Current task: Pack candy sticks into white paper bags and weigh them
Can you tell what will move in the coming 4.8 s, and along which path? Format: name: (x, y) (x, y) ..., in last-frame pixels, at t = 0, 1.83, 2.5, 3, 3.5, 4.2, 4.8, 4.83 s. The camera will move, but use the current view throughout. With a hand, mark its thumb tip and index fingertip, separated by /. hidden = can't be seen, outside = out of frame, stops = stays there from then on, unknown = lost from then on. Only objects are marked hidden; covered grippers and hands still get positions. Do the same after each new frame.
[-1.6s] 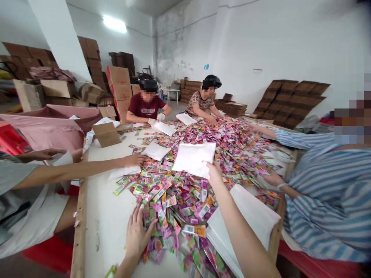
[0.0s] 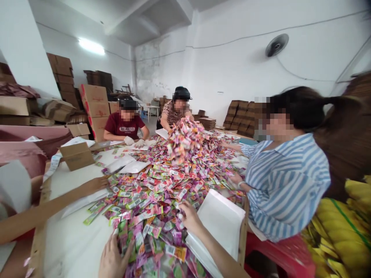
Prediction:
right hand: (183, 215)/(177, 210) (159, 260)/(153, 226) (159, 241)/(154, 224) (168, 208)/(165, 206) (160, 199)/(161, 187) outside outside outside

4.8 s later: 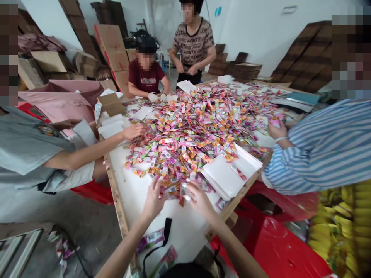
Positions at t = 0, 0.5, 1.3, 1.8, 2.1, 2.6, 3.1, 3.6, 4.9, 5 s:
green and pink candy stick: (165, 262) (165, 262) (165, 262) (165, 262) (165, 262) (161, 249) (181, 206) (186, 204) stops
left hand: (164, 192)/(161, 179) (152, 196)/(145, 184) (154, 184)/(153, 174) (157, 247)/(159, 237) outside (141, 242)/(141, 232) (156, 203)/(157, 199) (139, 193)/(141, 188) (153, 171)/(149, 171) (150, 172)/(147, 173)
right hand: (190, 196)/(184, 186) (193, 188)/(191, 176) (186, 182)/(187, 174) (173, 255)/(170, 254) (199, 219)/(196, 219) (178, 241)/(174, 239) (190, 204)/(185, 193) (179, 182)/(175, 174) (189, 162)/(185, 161) (192, 163)/(187, 162)

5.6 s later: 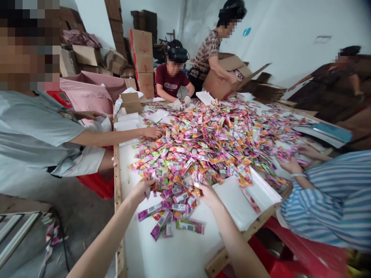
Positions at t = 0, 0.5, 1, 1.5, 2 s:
bunch of colorful candy sticks: (197, 181) (193, 182) (189, 182) (184, 182) (200, 177)
small bunch of candy sticks: (150, 185) (160, 172) (167, 177) (172, 182) (142, 176)
left hand: (158, 180)/(154, 181) (168, 174)/(166, 176) (172, 179)/(165, 183) (173, 190)/(172, 184) (150, 169)/(147, 173)

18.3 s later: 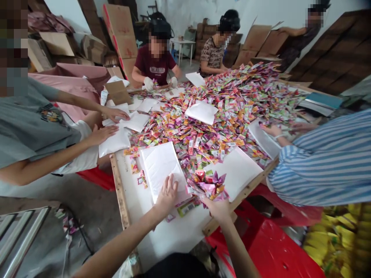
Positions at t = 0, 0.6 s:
bunch of colorful candy sticks: (214, 192) (193, 186)
left hand: (170, 196)/(177, 184) (177, 178)/(177, 181)

